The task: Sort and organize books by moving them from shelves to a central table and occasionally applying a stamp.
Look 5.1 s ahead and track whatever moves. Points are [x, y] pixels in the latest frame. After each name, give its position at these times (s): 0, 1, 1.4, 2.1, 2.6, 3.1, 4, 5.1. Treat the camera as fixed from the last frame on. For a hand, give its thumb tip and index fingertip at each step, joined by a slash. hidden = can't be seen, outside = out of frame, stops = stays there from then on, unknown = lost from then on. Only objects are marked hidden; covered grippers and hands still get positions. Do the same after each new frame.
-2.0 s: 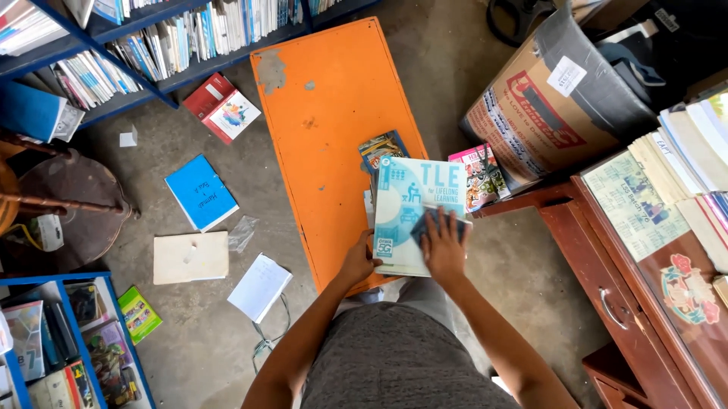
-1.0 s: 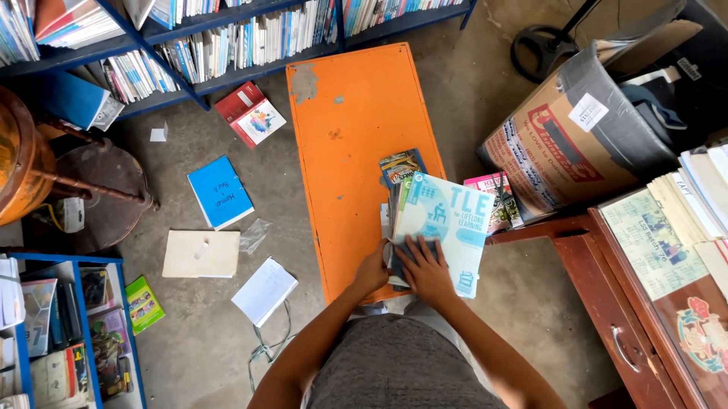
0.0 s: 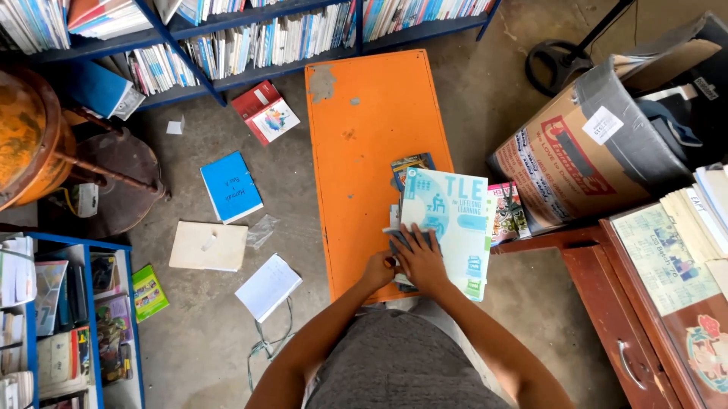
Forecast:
dark blue-gray cleaning cloth: [406, 245] [403, 251] [441, 250] [485, 209] [480, 199] [442, 225] [473, 232] [438, 239]
light blue TLE textbook: [444, 231] [441, 231] [452, 228] [460, 240] [456, 242] [458, 240] [453, 236] [454, 235]
left hand: [406, 265]/[404, 260] [405, 265]/[403, 257] [420, 261]/[430, 238] [424, 255]/[422, 238] [418, 259]/[417, 241] [418, 257]/[415, 240] [423, 249]/[403, 234] [420, 252]/[406, 231]
right hand: [396, 254]/[387, 236] [390, 267]/[389, 241] [442, 265]/[434, 235] [471, 212]/[487, 204] [470, 205]/[484, 189] [437, 239]/[433, 217] [463, 245]/[472, 224] [432, 254]/[428, 232]

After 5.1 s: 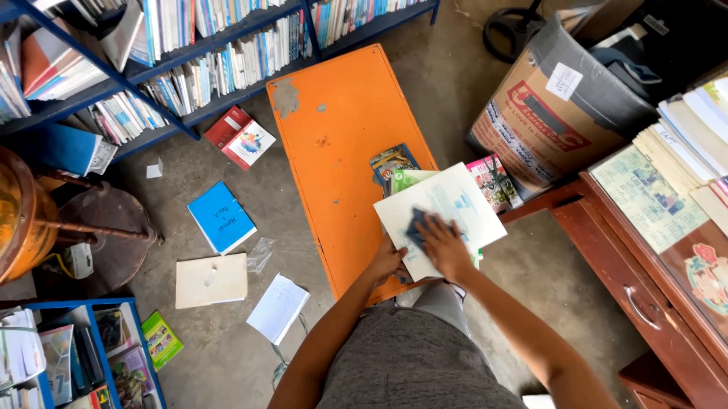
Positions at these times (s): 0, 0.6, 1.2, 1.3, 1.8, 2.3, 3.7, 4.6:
dark blue-gray cleaning cloth: [424, 228] [388, 209] [406, 217] [413, 233] [472, 257] outside outside outside
light blue TLE textbook: [439, 222] [437, 219] [435, 222] [437, 223] [488, 258] [599, 365] outside outside
left hand: [408, 246]/[392, 227] [403, 242]/[402, 239] [407, 241]/[395, 223] [410, 243]/[394, 223] [457, 269]/[458, 240] [627, 380]/[625, 348] outside outside
right hand: [421, 245]/[412, 224] [381, 227]/[376, 205] [401, 235]/[396, 213] [408, 249]/[402, 228] [455, 281]/[454, 256] outside outside outside

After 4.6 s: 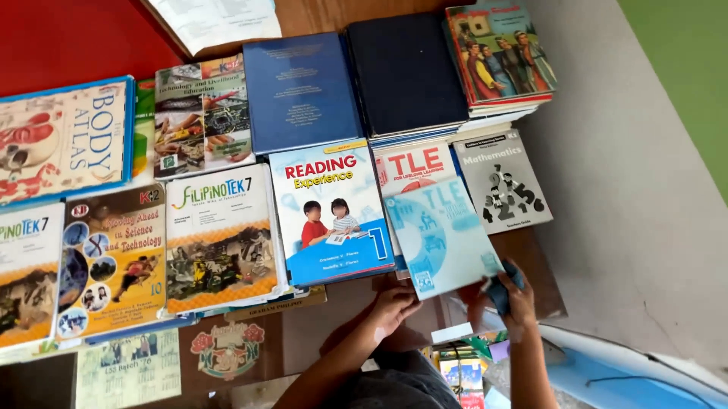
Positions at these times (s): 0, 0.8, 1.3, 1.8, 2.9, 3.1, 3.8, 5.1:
dark blue-gray cleaning cloth: [504, 289] [462, 255] [422, 295] [306, 382] outside outside outside outside
light blue TLE textbook: [441, 236] [421, 202] [439, 202] [439, 202] hidden hidden hidden hidden
left hand: [414, 298]/[415, 292] [398, 258]/[396, 270] [376, 306]/[380, 297] outside outside outside outside outside
right hand: [499, 273]/[506, 258] [460, 238]/[471, 228] [424, 288]/[436, 279] [302, 377]/[307, 365] outside outside outside outside

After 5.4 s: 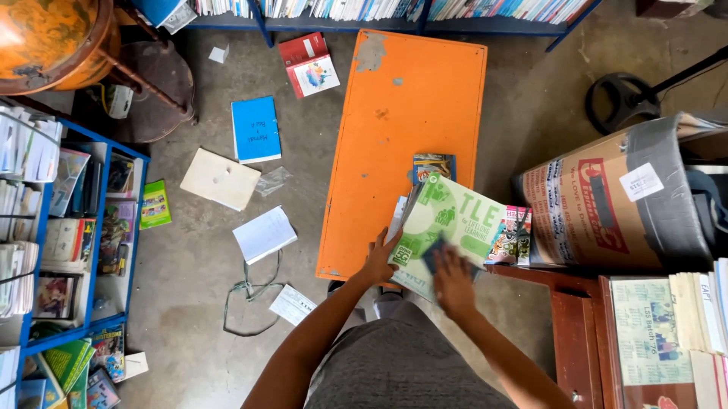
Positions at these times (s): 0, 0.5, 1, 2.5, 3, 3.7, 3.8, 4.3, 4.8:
dark blue-gray cleaning cloth: [444, 257] [467, 198] [461, 255] [438, 273] [551, 216] [480, 208] [467, 211] [481, 224] [475, 255]
green TLE textbook: [446, 233] [441, 237] [454, 239] [467, 260] [472, 246] [450, 249] [451, 248] [455, 250] [459, 249]
left hand: [399, 266]/[401, 228] [395, 265]/[398, 228] [399, 265]/[403, 228] [411, 254]/[417, 251] [422, 241]/[422, 223] [408, 252]/[407, 238] [405, 251]/[406, 238] [408, 254]/[410, 242] [412, 256]/[412, 242]
right hand: [435, 275]/[433, 250] [464, 210]/[464, 188] [460, 269]/[457, 249] [443, 295]/[429, 273] [544, 231]/[546, 209] [473, 211]/[484, 195] [456, 219]/[466, 197] [467, 238]/[477, 217] [469, 274]/[472, 246]

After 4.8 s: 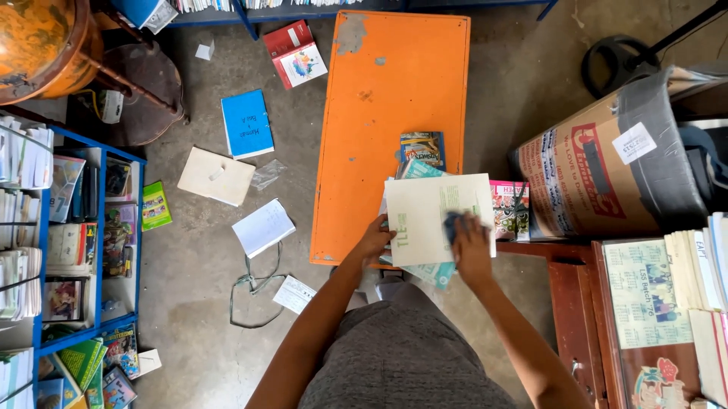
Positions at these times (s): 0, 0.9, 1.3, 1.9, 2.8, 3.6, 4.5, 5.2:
dark blue-gray cleaning cloth: [460, 226] [482, 208] [533, 276] outside outside outside outside outside
green TLE textbook: [439, 219] [480, 255] [480, 329] outside outside outside outside hidden
left hand: [396, 231]/[396, 218] [472, 237]/[467, 220] [487, 329]/[486, 308] outside outside outside outside outside
right hand: [455, 245]/[456, 217] [492, 209]/[482, 196] [551, 281]/[532, 281] outside outside outside outside outside

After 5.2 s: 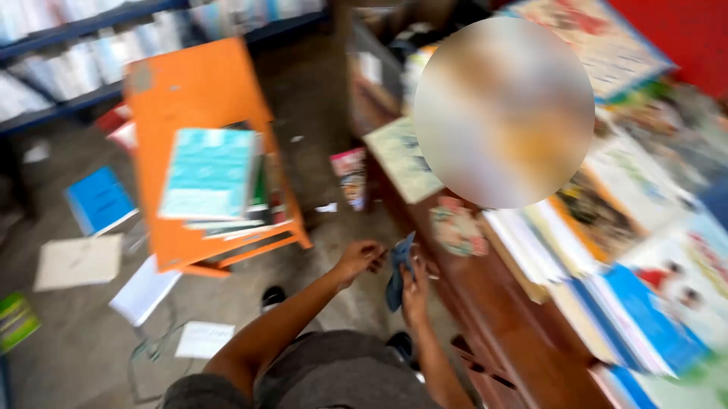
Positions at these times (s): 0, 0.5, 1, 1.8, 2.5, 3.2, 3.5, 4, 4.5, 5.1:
dark blue-gray cleaning cloth: [399, 269] [183, 196] [169, 197] [158, 145] [166, 175] [190, 123] [183, 180] [184, 155] [243, 191] [224, 119]
teal patterned Filipino textbook: [209, 174] [218, 178] [225, 175] [221, 171] [220, 170] [220, 172] [222, 169] [227, 170] [256, 177] [259, 135]
left hand: [384, 248]/[384, 249] [167, 221]/[153, 208] [159, 213]/[155, 205] [168, 211]/[157, 197] [174, 201]/[149, 178] [174, 201]/[148, 167] [176, 201]/[155, 167] [181, 198]/[158, 169] [205, 193]/[191, 164] [168, 149]/[189, 153]
right hand: [408, 272]/[407, 259] [193, 182]/[201, 150] [162, 188]/[156, 172] [139, 142]/[137, 123] [170, 195]/[160, 173] [190, 136]/[193, 119] [190, 191]/[174, 173] [181, 168]/[183, 149] [234, 163]/[231, 176] [199, 143]/[219, 140]

